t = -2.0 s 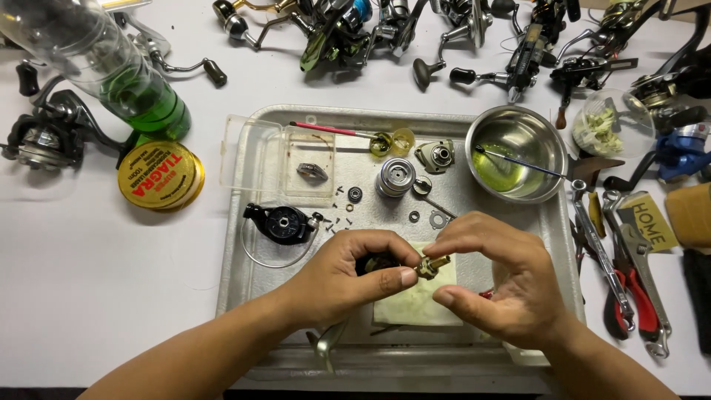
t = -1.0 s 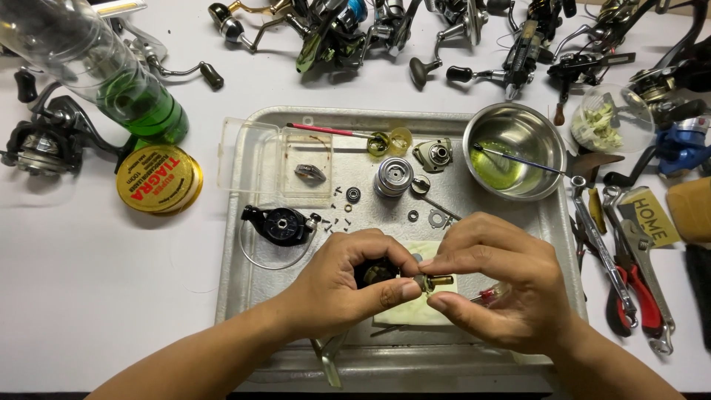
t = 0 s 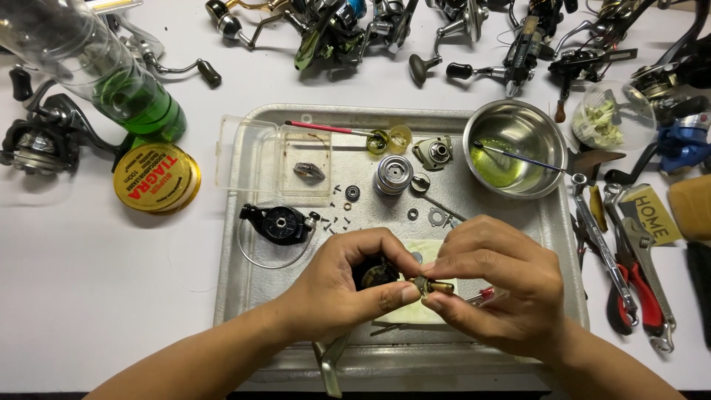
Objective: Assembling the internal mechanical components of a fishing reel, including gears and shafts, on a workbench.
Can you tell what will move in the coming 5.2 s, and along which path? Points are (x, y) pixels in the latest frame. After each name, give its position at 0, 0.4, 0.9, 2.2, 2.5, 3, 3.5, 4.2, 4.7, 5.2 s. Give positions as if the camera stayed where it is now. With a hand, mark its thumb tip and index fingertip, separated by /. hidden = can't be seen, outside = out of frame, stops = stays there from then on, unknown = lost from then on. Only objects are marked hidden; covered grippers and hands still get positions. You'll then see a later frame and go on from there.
silver ring-shaped clutch bearing: (421, 286) (418, 272) (419, 275) (417, 273) (415, 269) (416, 270) stops
left hand: (416, 290)/(413, 275) (415, 278)/(424, 261) (415, 282)/(421, 263) (413, 280)/(409, 270) (410, 275)/(408, 265) (409, 274)/(407, 267) (408, 274)/(407, 267) (409, 273)/(408, 269) (414, 281)/(412, 268) (415, 285)/(412, 270)
right hand: (422, 296)/(428, 273) (420, 283)/(426, 260) (418, 289)/(429, 265) (421, 283)/(430, 271) (412, 284)/(422, 265) (412, 293)/(424, 269) (411, 294)/(424, 270) (413, 296)/(426, 271) (420, 302)/(427, 270) (419, 303)/(429, 272)

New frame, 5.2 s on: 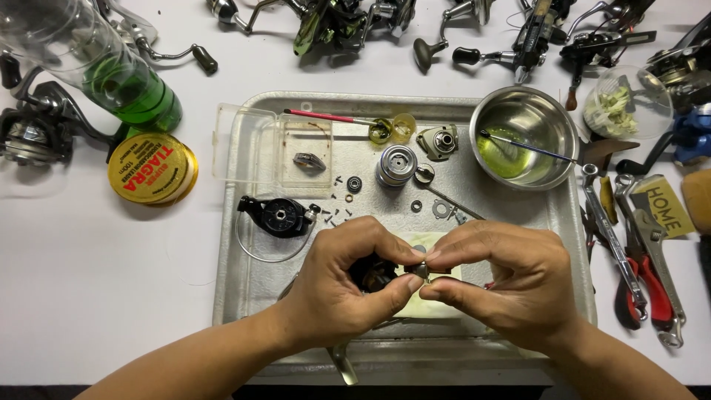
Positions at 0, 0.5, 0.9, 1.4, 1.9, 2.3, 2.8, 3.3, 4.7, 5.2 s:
dark fishing reel body with silver foot: (373, 273) (374, 270) (375, 267) (373, 268) (373, 264) (376, 266) (379, 265) (381, 266) (359, 234) (363, 232)
silver ring-shaped clutch bearing: (421, 270) (420, 270) (423, 268) (427, 269) (425, 266) (426, 268) (428, 270) (429, 277) (434, 282) hidden
brass pinion gear shaft: hidden hidden (435, 266) (382, 316) (382, 316) (382, 316) (382, 316) (382, 316) (382, 316) (377, 312)
left hand: (420, 280)/(416, 265) (416, 275)/(412, 264) (415, 276)/(408, 261) (415, 277)/(408, 265) (414, 271)/(406, 261) (415, 273)/(404, 254) (417, 276)/(406, 251) (421, 280)/(409, 247) (402, 263)/(385, 232) (381, 248)/(383, 204)
right hand: (424, 298)/(434, 266) (420, 295)/(431, 263) (419, 292)/(432, 260) (425, 290)/(434, 261) (425, 293)/(435, 260) (424, 290)/(433, 260) (421, 293)/(436, 265) (456, 281)/(442, 254) (433, 289)/(440, 277) (388, 324)/(396, 316)

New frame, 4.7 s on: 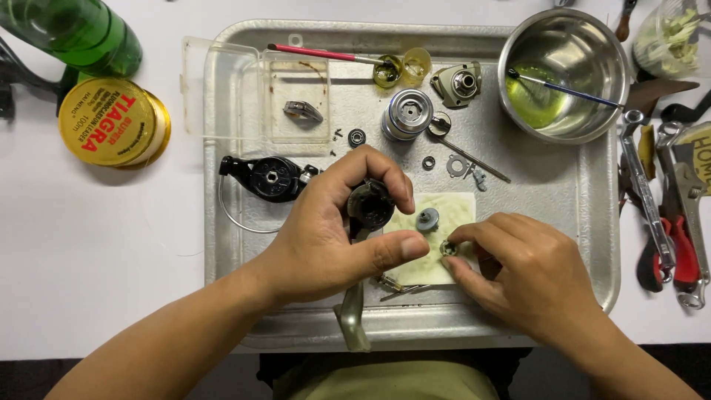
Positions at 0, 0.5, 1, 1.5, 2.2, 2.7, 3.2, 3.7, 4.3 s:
dark fishing reel body with silver foot: (370, 206) (373, 202) (377, 207) (377, 205) (407, 263) (408, 259) (400, 251) (397, 254) (397, 257)
brass pinion gear shaft: (389, 283) (386, 281) hidden hidden (463, 288) (431, 262) hidden hidden hidden
left hand: (423, 240)/(401, 202) (396, 220)/(398, 167) (400, 229)/(386, 185) (401, 227)/(385, 182) (434, 294)/(427, 242) (429, 290)/(420, 232) (431, 281)/(410, 225) (423, 286)/(413, 230) (416, 286)/(413, 234)
right hand: (447, 257)/(455, 243) (398, 295)/(407, 287) (394, 290)/(405, 281) (395, 288)/(406, 281) (489, 305)/(491, 290) (485, 271)/(487, 300) (455, 259)/(484, 297) (418, 342)/(435, 310) (439, 295)/(436, 309)

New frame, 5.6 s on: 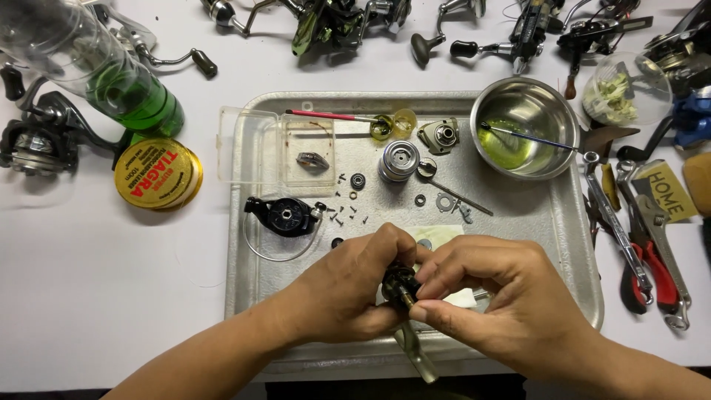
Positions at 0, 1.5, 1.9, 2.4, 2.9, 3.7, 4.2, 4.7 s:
dark fishing reel body with silver foot: (399, 286) (402, 289) (403, 289) (402, 290) (402, 291) (403, 288) (389, 257) (398, 269)
brass pinion gear shaft: (408, 300) (413, 296) (417, 302) (413, 298) (411, 297) (411, 295) (391, 258) (404, 273)
left hand: (419, 308)/(407, 265) (429, 325)/(411, 264) (428, 324)/(411, 264) (427, 330)/(410, 266) (426, 330)/(411, 266) (431, 330)/(422, 268) (425, 287)/(411, 257) (413, 301)/(419, 262)
right hand: (415, 313)/(428, 303) (424, 302)/(429, 290) (426, 311)/(435, 296) (420, 305)/(431, 291) (419, 305)/(428, 293) (486, 272)/(498, 247) (483, 276)/(480, 262) (449, 288)/(448, 269)

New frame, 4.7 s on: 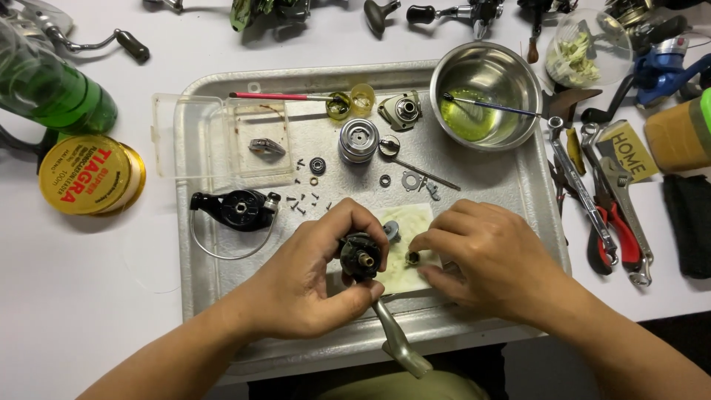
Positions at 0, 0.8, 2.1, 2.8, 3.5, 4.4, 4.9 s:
dark fishing reel body with silver foot: (359, 257) (351, 255) (345, 245) (344, 248) (359, 257) (366, 270) (370, 265)
silver ring-shaped clutch bearing: (412, 258) (419, 246) (405, 246) (405, 246) (411, 246) (441, 294) (406, 289)
brass pinion gear shaft: (366, 260) (358, 262) (350, 251) (351, 255) (366, 266) (382, 278) (385, 266)
crumpled stained tissue: hidden hidden (490, 279) hidden hidden (482, 308) (482, 308)
left hand: (376, 288)/(380, 247) (388, 277)/(373, 248) (385, 262)/(371, 242) (383, 270)/(370, 244) (361, 283)/(378, 249) (384, 300)/(387, 248) (387, 299)/(386, 246)
right hand: (419, 268)/(417, 249) (418, 250)/(423, 237) (493, 289)/(505, 284) (412, 260)/(411, 235) (418, 254)/(417, 238) (435, 293)/(443, 268) (406, 297)/(414, 255)

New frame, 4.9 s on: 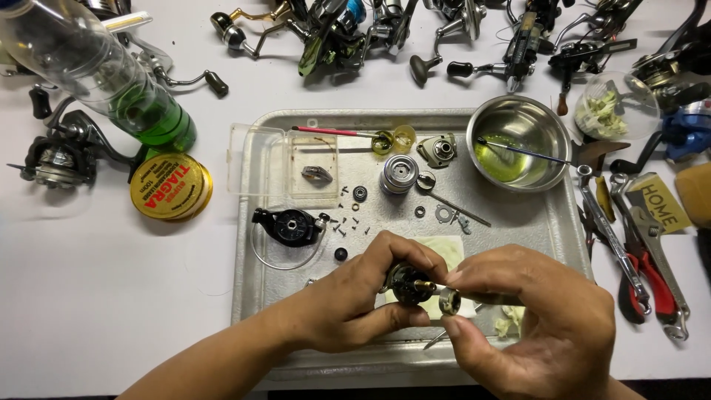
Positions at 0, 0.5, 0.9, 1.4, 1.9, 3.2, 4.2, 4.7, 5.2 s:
dark fishing reel body with silver foot: (410, 283) (423, 289) (425, 270) (422, 277) (421, 282) (411, 313) (410, 304) (409, 294) (411, 287)
silver ring-shaped clutch bearing: (449, 301) (456, 242) (455, 221) (452, 222) (453, 233) (463, 317) (475, 319) (492, 271) (484, 269)
brass pinion gear shaft: (423, 286) (438, 277) (439, 256) (435, 266) (435, 272) (425, 321) (418, 318) (417, 301) (416, 296)
left hand: (424, 316)/(426, 268) (417, 320)/(438, 266) (406, 298)/(425, 256) (411, 306)/(428, 261) (415, 307)/(425, 261) (426, 337)/(427, 306) (425, 329)/(432, 290) (424, 321)/(420, 279) (418, 316)/(437, 272)
right hand: (445, 313)/(453, 276) (454, 250)/(467, 226) (456, 230)/(466, 211) (448, 231)/(462, 212) (451, 242)/(463, 221) (461, 326)/(463, 293) (468, 327)/(479, 294) (489, 285)/(496, 256) (475, 281)/(491, 257)

